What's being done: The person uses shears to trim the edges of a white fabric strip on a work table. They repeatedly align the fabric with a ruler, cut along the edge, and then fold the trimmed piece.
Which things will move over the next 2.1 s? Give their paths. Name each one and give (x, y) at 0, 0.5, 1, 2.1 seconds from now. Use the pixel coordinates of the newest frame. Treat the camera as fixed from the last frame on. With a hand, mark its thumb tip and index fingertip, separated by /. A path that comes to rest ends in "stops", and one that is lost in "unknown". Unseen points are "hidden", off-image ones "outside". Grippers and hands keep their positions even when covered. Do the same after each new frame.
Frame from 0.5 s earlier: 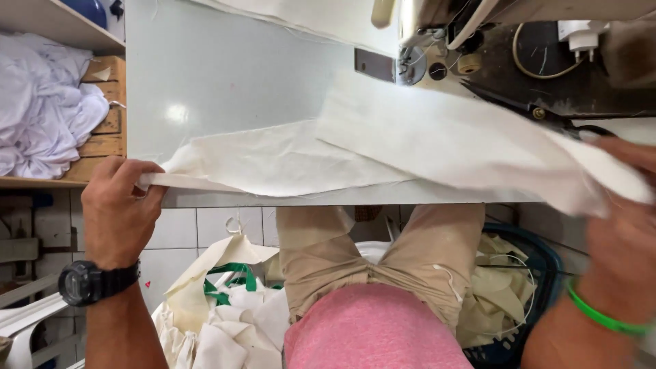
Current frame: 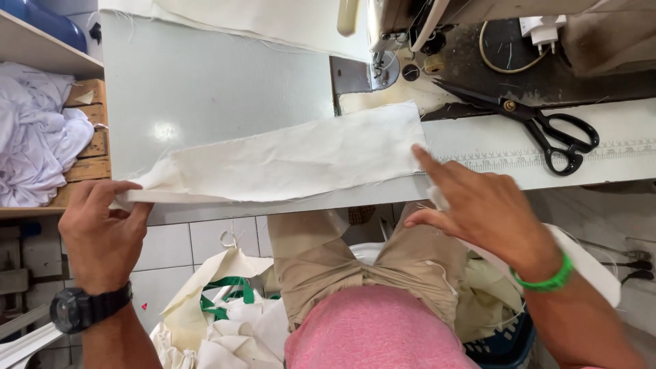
white fabric strip: (287, 162) (235, 167) (270, 130) (271, 134)
white fabric strip: (569, 256) (481, 227) (486, 191) (361, 180)
right hand: (414, 223)/(418, 147) (434, 179)/(433, 159) (441, 117)/(454, 102) (449, 132)/(463, 130)

